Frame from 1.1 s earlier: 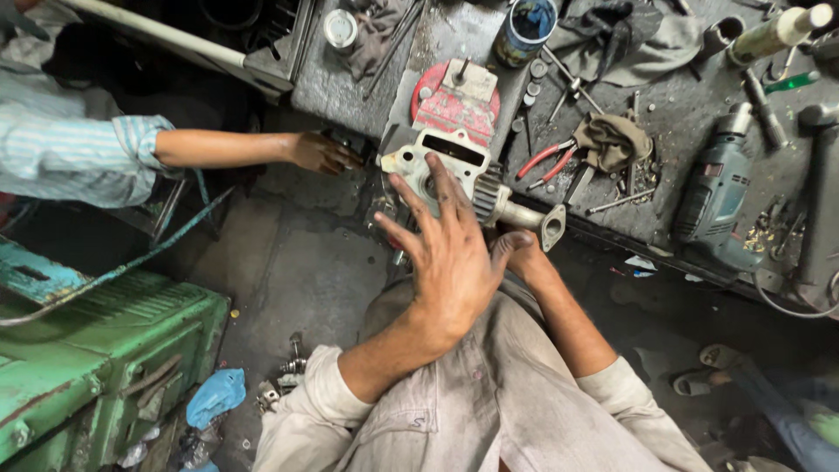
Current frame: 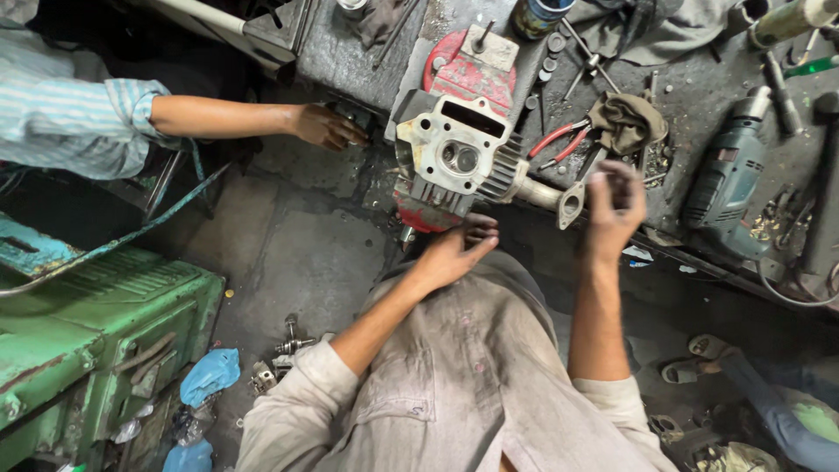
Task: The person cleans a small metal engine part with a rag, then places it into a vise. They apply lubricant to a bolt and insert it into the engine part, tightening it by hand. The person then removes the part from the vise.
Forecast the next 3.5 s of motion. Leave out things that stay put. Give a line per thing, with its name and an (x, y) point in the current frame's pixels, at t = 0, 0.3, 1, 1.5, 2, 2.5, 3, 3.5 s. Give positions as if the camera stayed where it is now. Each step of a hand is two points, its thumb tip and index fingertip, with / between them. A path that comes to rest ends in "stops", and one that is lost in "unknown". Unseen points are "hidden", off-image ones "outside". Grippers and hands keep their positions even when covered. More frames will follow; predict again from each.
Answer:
left hand: (494, 241)/(490, 224) (498, 278)/(499, 264) (364, 139)/(373, 134) (262, 63)/(269, 80) (248, 26)/(282, 40) (260, 26)/(290, 42) (256, 18)/(300, 31) (206, 42)/(242, 33)
right hand: (594, 176)/(606, 165) (634, 155)/(672, 130) (543, 155)/(544, 129) (545, 141)/(552, 119) (566, 155)/(573, 140) (546, 155)/(546, 133) (556, 164)/(559, 151) (561, 168)/(559, 164)

